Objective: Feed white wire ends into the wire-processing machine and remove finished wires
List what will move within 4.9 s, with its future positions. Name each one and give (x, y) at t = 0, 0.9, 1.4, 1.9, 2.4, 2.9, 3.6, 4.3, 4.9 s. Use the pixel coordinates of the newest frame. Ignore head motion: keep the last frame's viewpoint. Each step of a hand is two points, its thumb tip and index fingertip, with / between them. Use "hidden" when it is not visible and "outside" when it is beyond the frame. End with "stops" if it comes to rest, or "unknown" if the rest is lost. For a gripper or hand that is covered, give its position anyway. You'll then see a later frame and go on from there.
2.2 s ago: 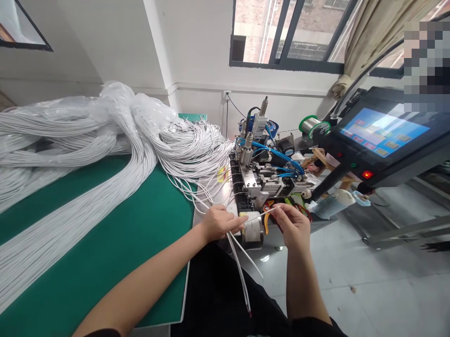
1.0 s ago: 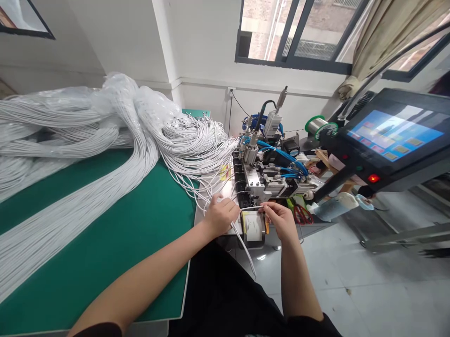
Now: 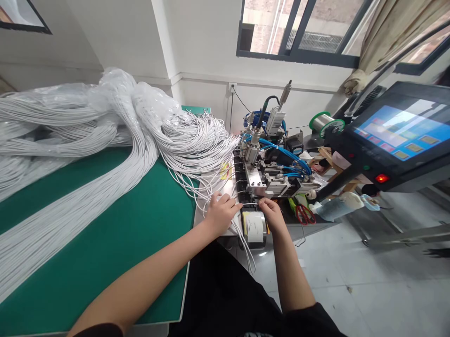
white wire: (248, 204) (243, 192) stops
white wire: hidden hidden (241, 246) (240, 253) (259, 217) (260, 215) (256, 212) (253, 205) (250, 204)
white wire: hidden hidden hidden hidden (252, 254) (250, 257) (250, 251) (249, 246) (249, 245)
left hand: (231, 208)/(241, 205) (233, 207)/(241, 202) (239, 214)/(248, 207) (244, 217)/(251, 208) (244, 219)/(254, 211) (248, 223)/(251, 216) (242, 215)/(241, 215) (234, 210)/(246, 206) (233, 209)/(243, 205)
right hand: (259, 202)/(263, 209) (261, 217)/(259, 221) (245, 233)/(232, 233) (248, 244)/(236, 237) (264, 223)/(258, 221) (276, 211)/(273, 208) (272, 210)/(266, 207) (263, 205)/(262, 208) (259, 203)/(262, 209)

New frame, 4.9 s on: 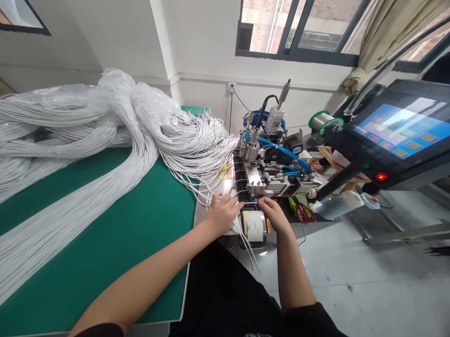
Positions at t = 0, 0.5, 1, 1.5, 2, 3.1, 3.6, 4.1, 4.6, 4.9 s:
white wire: (250, 203) (249, 204) (243, 192) (243, 192) (243, 192) (243, 192) (243, 192) (243, 192) (243, 192) hidden
white wire: (245, 242) (246, 244) (243, 242) (235, 220) (248, 217) (254, 210) (253, 206) (250, 203) (249, 203) (243, 192)
white wire: (249, 244) (250, 246) (247, 244) hidden hidden (254, 223) (253, 216) (250, 210) (250, 209) (253, 206)
left hand: (233, 209)/(243, 204) (233, 209)/(241, 204) (231, 207)/(236, 200) (227, 205)/(235, 194) (232, 208)/(242, 202) (238, 215)/(240, 214) (232, 211)/(244, 206) (231, 209)/(241, 202) stops
right hand: (259, 202)/(262, 208) (259, 202)/(263, 209) (268, 207)/(268, 213) (241, 230)/(238, 221) (256, 222)/(253, 225) (268, 205)/(263, 203) (262, 206)/(261, 208) (259, 201)/(262, 208) (264, 201)/(262, 210) (271, 204)/(267, 209)

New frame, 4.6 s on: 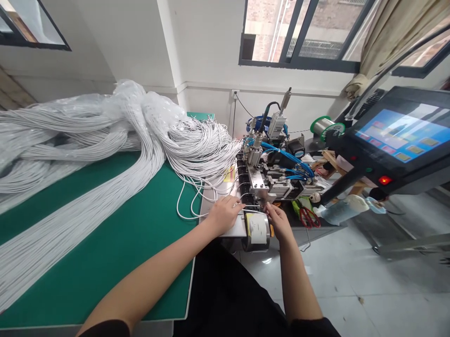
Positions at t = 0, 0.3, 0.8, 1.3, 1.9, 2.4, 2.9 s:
white wire: (252, 206) (246, 195) stops

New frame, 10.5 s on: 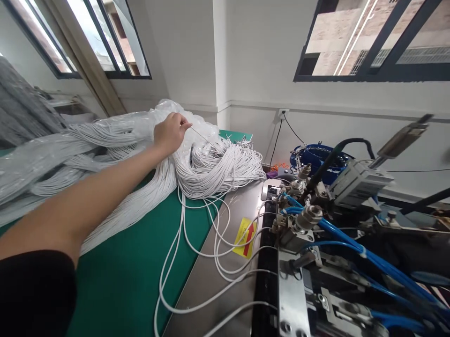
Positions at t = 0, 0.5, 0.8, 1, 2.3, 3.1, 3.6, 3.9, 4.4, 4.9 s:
white wire: (199, 134) (164, 149) (208, 212) (206, 212) (209, 212) (205, 209) (202, 207) (198, 206) (195, 200) (187, 208)
left hand: (188, 125)/(185, 126) (152, 139)/(149, 144) (204, 229)/(200, 235) (202, 228)/(200, 235) (208, 228)/(216, 218) (215, 234)/(214, 217) (209, 234)/(203, 206) (205, 230)/(196, 203) (198, 221)/(198, 201) (190, 213)/(201, 209)

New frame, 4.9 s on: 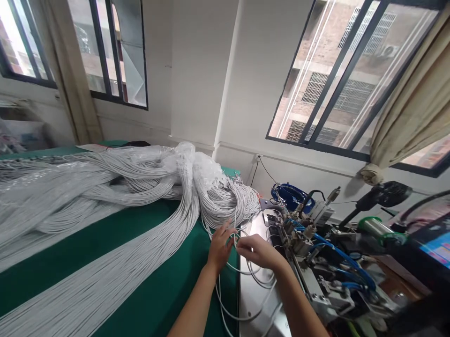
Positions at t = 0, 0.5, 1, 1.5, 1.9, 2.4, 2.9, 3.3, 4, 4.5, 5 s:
white wire: (235, 232) (225, 221) (225, 223) (225, 223) (224, 225) (231, 228) (239, 223) (242, 212) stops
left hand: (236, 236)/(239, 233) (219, 223)/(223, 221) (229, 232)/(230, 227) (227, 232)/(230, 231) (225, 229)/(229, 232) (230, 236)/(233, 235) (233, 228)/(237, 224) (237, 217)/(241, 212) (237, 224)/(239, 218) (240, 221)/(240, 218) (247, 226)/(243, 223)
right hand: (240, 249)/(244, 257) (231, 220)/(232, 225) (227, 228)/(228, 230) (226, 226)/(223, 222) (226, 225)/(224, 229) (235, 230)/(233, 232) (244, 225)/(241, 229) (249, 211)/(243, 213) (247, 206)/(243, 208) (246, 208)/(243, 213) (241, 208)/(240, 214)

